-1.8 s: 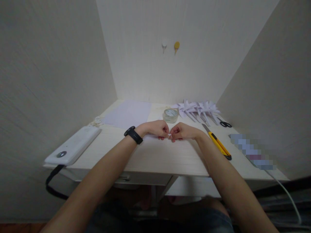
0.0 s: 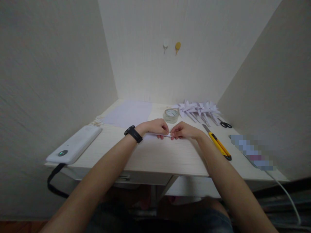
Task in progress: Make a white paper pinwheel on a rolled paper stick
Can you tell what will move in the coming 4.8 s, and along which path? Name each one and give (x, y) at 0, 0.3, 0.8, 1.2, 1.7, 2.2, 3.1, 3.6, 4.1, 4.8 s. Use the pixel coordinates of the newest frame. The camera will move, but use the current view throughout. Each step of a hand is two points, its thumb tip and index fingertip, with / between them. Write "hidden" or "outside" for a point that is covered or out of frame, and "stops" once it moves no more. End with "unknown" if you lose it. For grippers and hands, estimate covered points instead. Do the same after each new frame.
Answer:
yellow utility knife: (219, 144) (219, 144) (219, 144) (219, 144) (219, 144) (222, 144) (234, 200) (227, 151) (237, 153) (221, 142)
rolled white paper stick: (160, 135) (161, 136) (160, 136) (173, 139) (175, 148) (176, 149) (180, 154) hidden hidden (173, 149)
left hand: (165, 135)/(166, 137) (168, 135)/(168, 137) (174, 136)/(172, 138) (174, 143)/(175, 137) (174, 148)/(175, 148) (173, 149)/(175, 149) (181, 173)/(179, 169) (180, 159)/(178, 156) (181, 150)/(180, 148) (171, 150)/(171, 145)
right hand: (173, 137)/(172, 139) (177, 136)/(176, 138) (175, 138)/(175, 137) (179, 142)/(179, 144) (209, 136)/(206, 134) (217, 143)/(223, 144) (221, 184)/(215, 170) (226, 178)/(213, 141) (195, 147)/(190, 141) (194, 134)/(196, 132)

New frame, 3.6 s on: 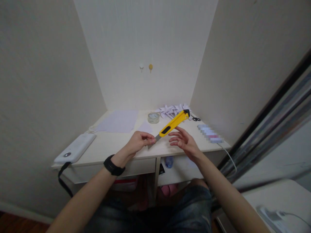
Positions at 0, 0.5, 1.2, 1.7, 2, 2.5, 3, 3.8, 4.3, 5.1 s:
yellow utility knife: (171, 126) (174, 126) (177, 126) (176, 127) stops
left hand: (156, 142)/(156, 142) (159, 139)/(159, 138) (154, 142)/(154, 139) (153, 141)/(155, 142) (152, 140)/(157, 141) stops
right hand: (178, 143)/(174, 127) (164, 133)/(163, 131) (168, 128)/(171, 126) (167, 130)/(169, 129) (166, 128)/(168, 128) (165, 131)/(168, 129) (163, 134)/(166, 132) (162, 134)/(164, 132) stops

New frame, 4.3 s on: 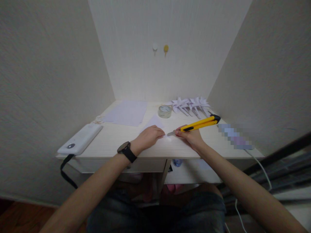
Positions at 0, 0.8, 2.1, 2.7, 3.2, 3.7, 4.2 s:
yellow utility knife: (196, 126) (196, 126) (196, 126) (196, 126) (196, 127) (197, 127) (201, 128)

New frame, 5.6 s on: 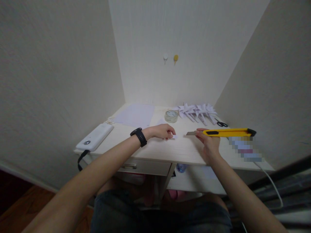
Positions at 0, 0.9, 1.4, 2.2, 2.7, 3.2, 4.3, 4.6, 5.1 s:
yellow utility knife: (222, 133) (224, 129) (223, 129) (225, 131) (208, 128) (193, 132) (196, 128) stops
rolled white paper stick: (170, 138) (185, 124) (181, 124) (174, 124) stops
folded white paper square: (161, 122) (161, 122) (161, 122) (161, 122) (161, 122) (161, 122) (160, 128) (156, 130) (150, 134)
left hand: (169, 137)/(174, 138) (183, 123)/(185, 123) unknown
right hand: (196, 131)/(199, 130) (203, 133)/(206, 133) (203, 134)/(205, 134) (203, 134)/(205, 134) (190, 135)/(191, 135) (206, 138)/(205, 135) (196, 132)/(200, 135) stops

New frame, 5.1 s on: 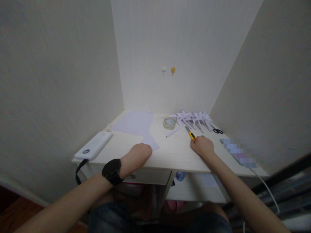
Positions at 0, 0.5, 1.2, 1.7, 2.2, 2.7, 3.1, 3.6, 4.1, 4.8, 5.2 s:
rolled white paper stick: (173, 133) (173, 133) (163, 131) hidden hidden hidden hidden hidden (170, 130) stops
folded white paper square: (150, 142) (148, 136) (146, 131) (156, 129) (168, 123) (171, 126) (171, 126) (170, 127) (172, 124) (175, 119) (175, 126)
left hand: (144, 151)/(147, 154) (141, 141)/(142, 142) (140, 134)/(140, 136) (146, 134)/(149, 129) (161, 124)/(159, 119) (159, 124)/(158, 125) (156, 122)/(157, 124) (156, 124)/(158, 122) (159, 125)/(158, 122) (162, 121)/(158, 122) (164, 130)/(168, 122)
right hand: (193, 139)/(198, 142) (182, 136)/(178, 131) (168, 131)/(168, 131) (169, 124)/(164, 130) (175, 129)/(174, 124) (179, 130)/(178, 128) (179, 129)/(179, 129) (182, 129)/(180, 125) (187, 127)/(185, 125) (187, 123)/(188, 124) (185, 127)/(187, 127)

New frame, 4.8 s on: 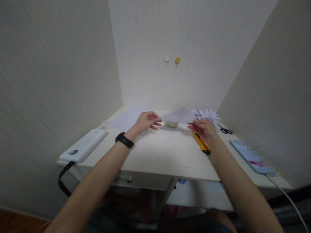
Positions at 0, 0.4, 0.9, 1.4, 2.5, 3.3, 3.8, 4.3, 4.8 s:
folded white paper square: (179, 116) (178, 125) (176, 121) (173, 131) (168, 134) (167, 132) (168, 134) (171, 125) (177, 124)
left hand: (162, 119)/(158, 120) (165, 130)/(169, 120) (167, 128)/(167, 124) unknown
right hand: (192, 121)/(193, 122) (190, 126)/(192, 126) (190, 122)/(193, 124) (186, 132)/(186, 131) (179, 129)/(181, 130) (184, 126)/(186, 126) (184, 128)/(186, 128) (167, 123)/(171, 117) (171, 123)/(177, 117)

